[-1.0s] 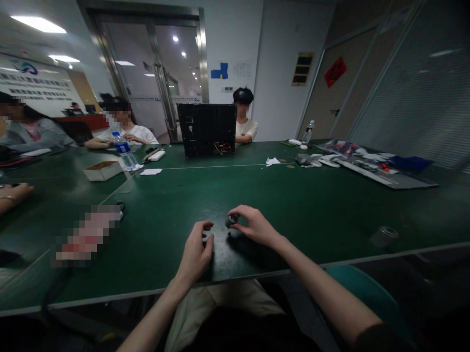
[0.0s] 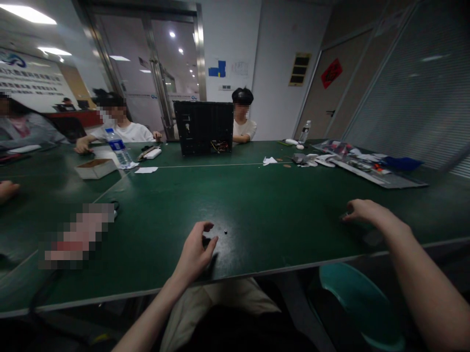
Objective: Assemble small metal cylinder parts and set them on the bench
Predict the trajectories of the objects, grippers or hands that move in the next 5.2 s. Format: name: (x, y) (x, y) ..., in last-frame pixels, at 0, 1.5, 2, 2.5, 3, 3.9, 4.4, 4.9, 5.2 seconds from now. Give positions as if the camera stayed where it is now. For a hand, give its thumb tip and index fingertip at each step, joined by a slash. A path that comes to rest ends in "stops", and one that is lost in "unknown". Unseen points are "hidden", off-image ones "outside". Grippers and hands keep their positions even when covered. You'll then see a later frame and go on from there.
larger metal cylinder: (374, 238) (374, 238) (374, 238) (374, 238) (374, 238) (374, 238) (374, 238) (374, 238) (366, 232)
tiny dark screw: (225, 233) (226, 214) (226, 214) (224, 216) (225, 215) (345, 203) hidden hidden hidden
right hand: (346, 214)/(351, 208) (227, 209)/(225, 212) (228, 214)/(224, 209) (227, 216)/(225, 214) (227, 216)/(223, 213) (345, 205)/(343, 202) unknown

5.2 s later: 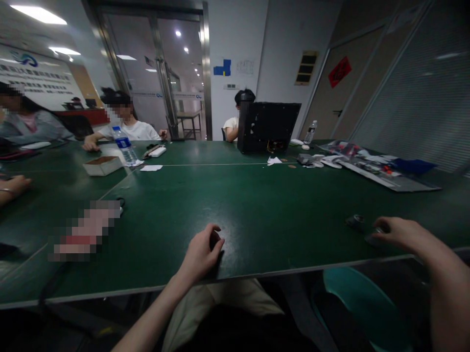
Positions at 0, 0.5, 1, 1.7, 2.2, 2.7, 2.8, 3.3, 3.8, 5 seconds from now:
larger metal cylinder: (378, 236) (241, 236) (225, 231) (223, 231) (219, 231) (222, 229) (223, 228) (222, 224) (223, 224) (218, 227)
left hand: (223, 240)/(223, 233) (222, 241)/(223, 234) (219, 241)/(222, 232) (222, 241)/(222, 229) (219, 234)/(221, 228) (219, 232)/(217, 220) (221, 234)/(218, 220) (220, 235)/(217, 217) (217, 233)/(222, 216) (219, 238)/(219, 220)
right hand: (372, 233)/(372, 228) (249, 240)/(236, 222) (224, 245)/(218, 226) (225, 243)/(216, 226) (223, 252)/(215, 217) (226, 244)/(217, 219) (226, 242)/(218, 217) (226, 239)/(219, 214) (223, 240)/(220, 215) (220, 235)/(218, 225)

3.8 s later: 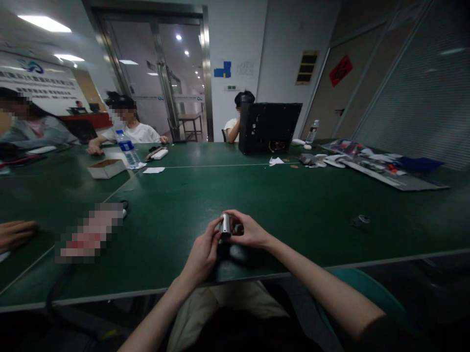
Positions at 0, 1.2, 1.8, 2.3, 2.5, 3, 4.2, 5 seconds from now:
left hand: (220, 234)/(225, 218) (222, 239)/(222, 222) (221, 242)/(220, 223) (222, 237)/(223, 228) (219, 239)/(222, 228) (221, 242)/(224, 230) (224, 243)/(226, 232) (222, 247)/(225, 232)
right hand: (226, 242)/(222, 216) (223, 236)/(221, 227) (224, 239)/(221, 221) (229, 241)/(218, 222) (229, 242)/(218, 224) (226, 238)/(220, 224) (237, 234)/(237, 235) (225, 246)/(225, 229)

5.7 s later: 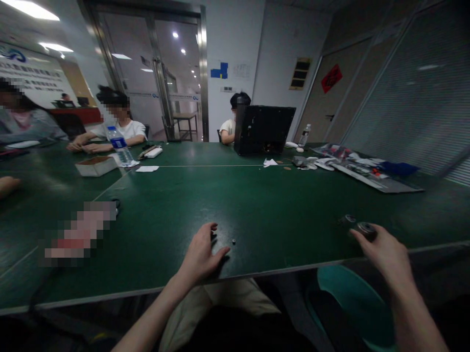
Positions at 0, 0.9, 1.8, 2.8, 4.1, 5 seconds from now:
tiny silver metal piece: (234, 241) (234, 241) (234, 230) stops
left hand: (227, 248)/(218, 226) (226, 250)/(221, 231) (225, 250)/(224, 234) stops
right hand: (351, 230)/(360, 227) (285, 229)/(284, 218) (237, 229)/(233, 227) (240, 227)/(238, 231) (233, 237)/(228, 231) (234, 236)/(231, 230)

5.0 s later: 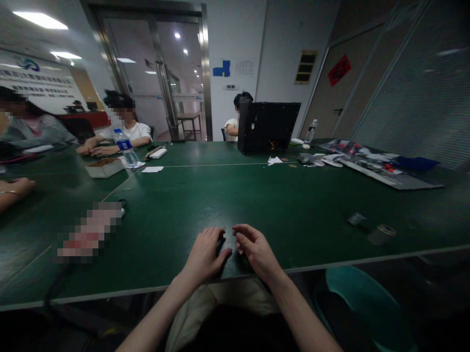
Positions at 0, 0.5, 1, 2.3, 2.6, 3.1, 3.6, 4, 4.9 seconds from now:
small metal cylinder: (357, 219) (357, 219) (357, 219) (356, 221) (320, 213) (232, 232) (227, 237) (227, 235) (227, 239)
tiny silver metal piece: (235, 231) (354, 209) (387, 225) hidden hidden hidden hidden hidden hidden
right hand: (236, 235)/(234, 230) (354, 211)/(355, 208) (389, 229)/(391, 227) (359, 217)/(354, 212) (324, 213)/(319, 207) (235, 238)/(229, 227) (231, 243)/(226, 233) (232, 242)/(226, 229) (234, 246)/(227, 233)

